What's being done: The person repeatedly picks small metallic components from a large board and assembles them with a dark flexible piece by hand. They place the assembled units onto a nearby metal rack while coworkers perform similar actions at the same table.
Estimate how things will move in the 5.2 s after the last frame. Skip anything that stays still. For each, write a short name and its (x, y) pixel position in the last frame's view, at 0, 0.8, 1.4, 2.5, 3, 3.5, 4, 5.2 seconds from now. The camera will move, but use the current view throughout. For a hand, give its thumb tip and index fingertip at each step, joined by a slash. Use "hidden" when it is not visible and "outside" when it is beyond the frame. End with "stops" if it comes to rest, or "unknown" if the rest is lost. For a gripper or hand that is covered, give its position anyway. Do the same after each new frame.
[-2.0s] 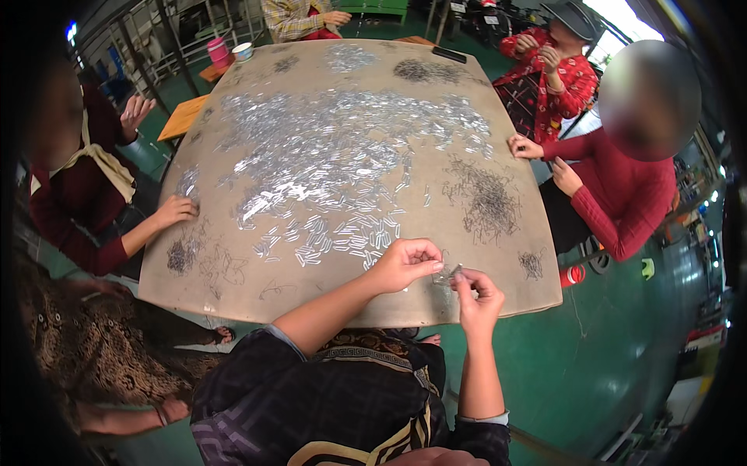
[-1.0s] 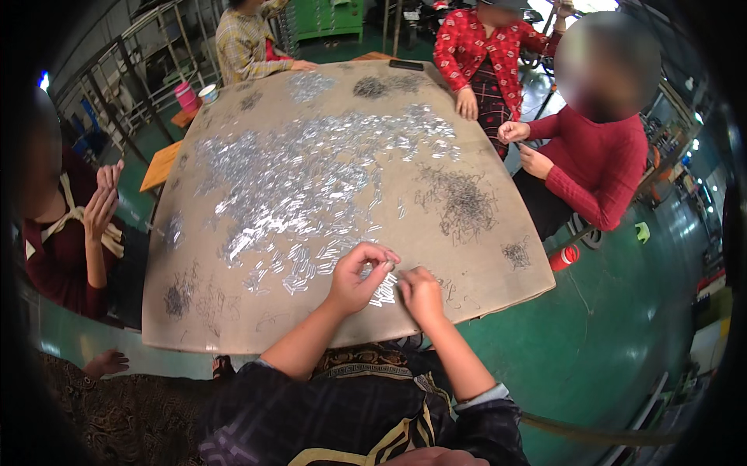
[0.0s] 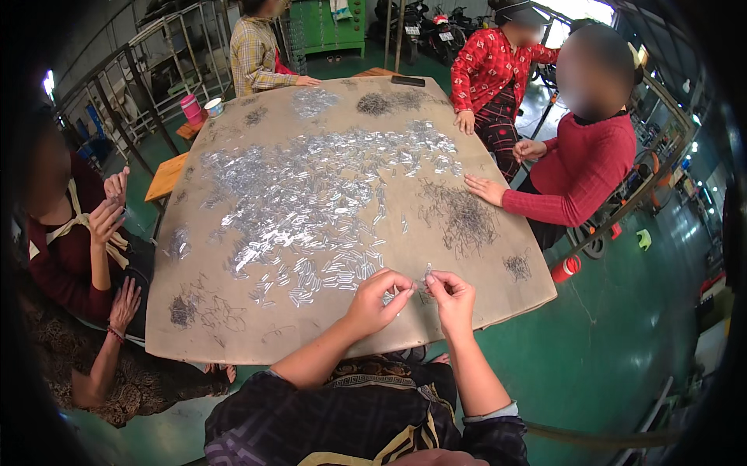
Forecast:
bunch of linked silver pieces and dark wire hooks: (425, 283) (468, 275) (471, 278) (413, 281) (395, 278) (402, 284) (445, 305) (444, 363)
left hand: (407, 292)/(406, 290) (418, 289)/(419, 287) (423, 287)/(422, 283) (409, 276)/(408, 272) (392, 279)/(389, 276) (396, 286)/(395, 284) (433, 317)/(429, 313) (346, 238)/(335, 218)
right hand: (427, 277)/(426, 275) (471, 276)/(471, 273) (474, 279)/(474, 277) (424, 289)/(424, 283) (396, 311)/(398, 309) (410, 296)/(413, 293) (447, 307)/(449, 302) (453, 368)/(454, 364)

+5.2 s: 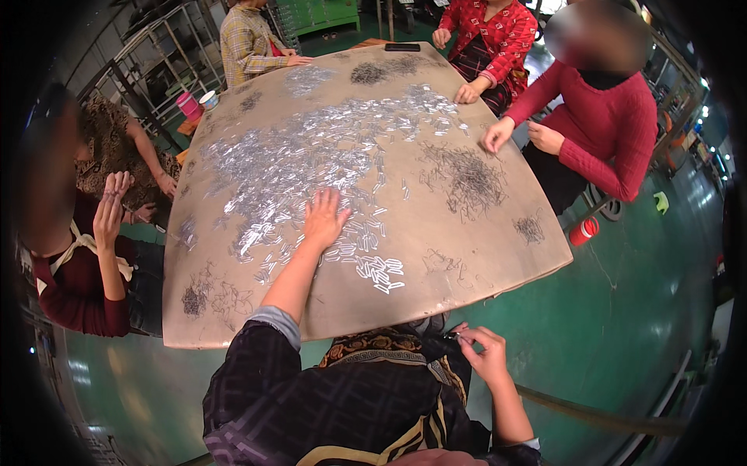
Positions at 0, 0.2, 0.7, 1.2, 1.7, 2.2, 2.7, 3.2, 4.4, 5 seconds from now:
bunch of linked silver pieces and dark wire hooks: (453, 336) (452, 340) (444, 340) (445, 338) (446, 327) (449, 326) (440, 331) (438, 323) (448, 319) (445, 321)
left hand: (348, 211)/(336, 191) (390, 247)/(386, 221) (431, 258)/(434, 254) (432, 263)/(429, 262) (443, 322)/(440, 320) (436, 326)/(440, 321) (433, 334)/(436, 330) (432, 333)/(434, 328) (405, 282)/(398, 254) (417, 274)/(419, 269)
right hand: (463, 341)/(463, 336) (455, 342)/(456, 337) (447, 344)/(449, 340) (446, 341)/(447, 336) (448, 336)/(451, 330) (454, 332)/(454, 325) (411, 277)/(418, 264) (418, 275)/(419, 268) (455, 324)/(455, 316) (451, 325)/(450, 317)

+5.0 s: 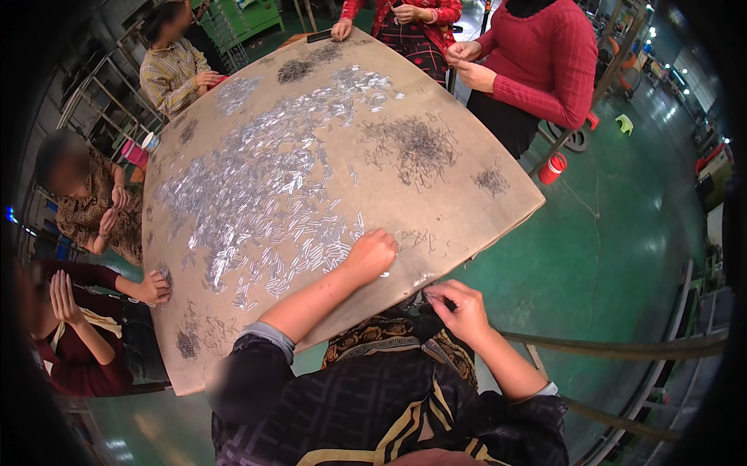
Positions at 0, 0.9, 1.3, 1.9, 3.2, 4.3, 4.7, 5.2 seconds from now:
left hand: (387, 256)/(387, 250) (397, 259)/(399, 257) (416, 299)/(414, 295) (417, 308)/(417, 304) (424, 307)/(423, 301) (421, 303)/(419, 296) (392, 239)/(392, 237) (398, 225)/(399, 223)
right hand: (432, 299)/(429, 292) (430, 302)/(429, 281) (428, 303)/(428, 280) (413, 279)/(408, 266) (433, 285)/(432, 274) (430, 291)/(428, 281) (433, 299)/(432, 289) (430, 302)/(429, 294)

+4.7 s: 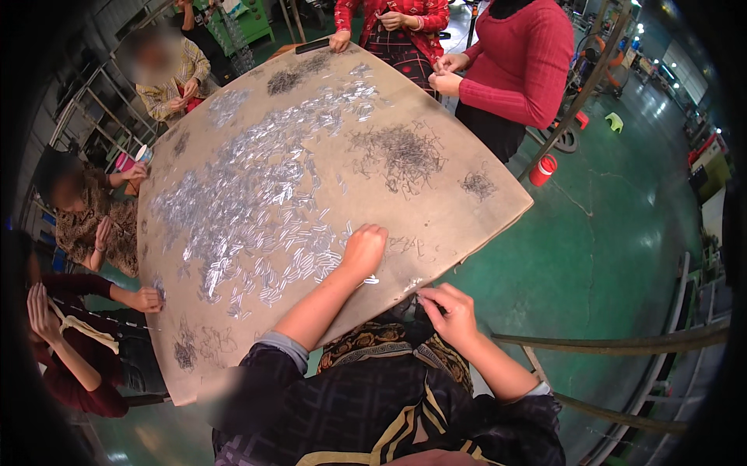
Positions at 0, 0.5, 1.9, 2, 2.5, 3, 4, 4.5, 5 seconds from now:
left hand: (382, 243)/(382, 241) (388, 229)/(389, 227) (397, 236)/(395, 235) (399, 237)/(397, 235) (411, 292)/(412, 290) (407, 301)/(410, 297) (405, 317)/(405, 312) (412, 307)/(413, 303) (416, 310)/(416, 305)
right hand: (423, 300)/(421, 291) (419, 304)/(419, 296) (419, 306)/(417, 294) (420, 305)/(416, 294) (423, 305)/(423, 282) (417, 308)/(418, 284) (373, 271)/(374, 267) (420, 290)/(417, 286) (426, 300)/(425, 295)

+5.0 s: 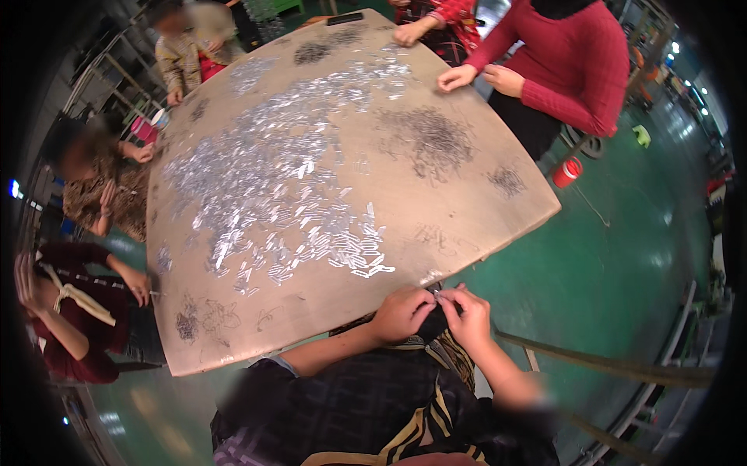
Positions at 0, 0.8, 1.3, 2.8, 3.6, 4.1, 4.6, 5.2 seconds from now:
bunch of linked silver pieces and dark wire hooks: (437, 297) (431, 304) (421, 304) (425, 308) (428, 306) (431, 298) (428, 303) (421, 307)
left hand: (430, 307)/(431, 302) (350, 244)/(331, 218) (273, 203)/(254, 192) (394, 192)/(386, 165) (418, 235)/(416, 233) (426, 296)/(423, 295) (423, 303)/(420, 298) (419, 318)/(419, 315)
right hand: (443, 298)/(442, 293) (436, 304)/(436, 301) (427, 309)/(427, 304) (428, 314)/(429, 309) (432, 311)/(433, 307) (436, 305)/(438, 301) (431, 309)/(433, 303) (397, 279)/(395, 269)

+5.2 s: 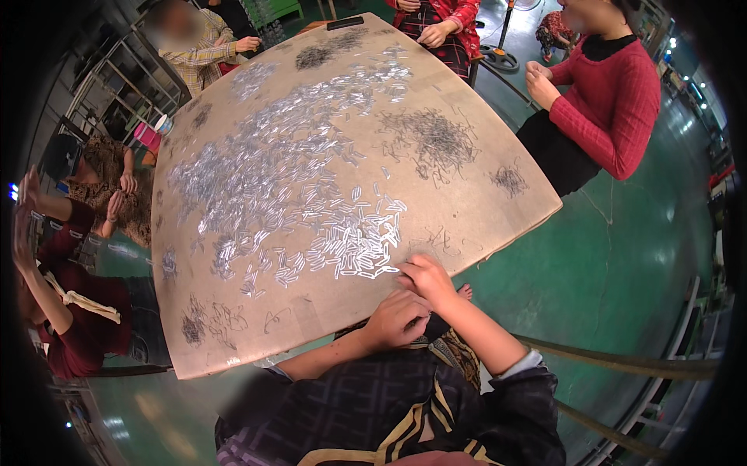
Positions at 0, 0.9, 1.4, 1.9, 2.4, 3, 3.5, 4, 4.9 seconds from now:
bunch of linked silver pieces and dark wire hooks: (426, 306) (433, 296) (436, 290) (437, 296) (444, 299) (444, 293) (434, 296) (430, 299) (436, 303)
left hand: (424, 318)/(424, 314) (428, 316)/(428, 313) (431, 306)/(429, 300) (432, 310)/(429, 304) (413, 247)/(412, 244) (418, 247)/(418, 250) (427, 293)/(425, 291) (424, 296)/(424, 292) (429, 318)/(432, 312)
right hand: (402, 280)/(400, 270) (404, 275)/(402, 272) (440, 294)/(439, 287) (444, 302)/(443, 294) (448, 303)/(449, 298) (449, 299)/(449, 293) (441, 301)/(441, 295) (437, 306)/(437, 300) (426, 264)/(429, 257)

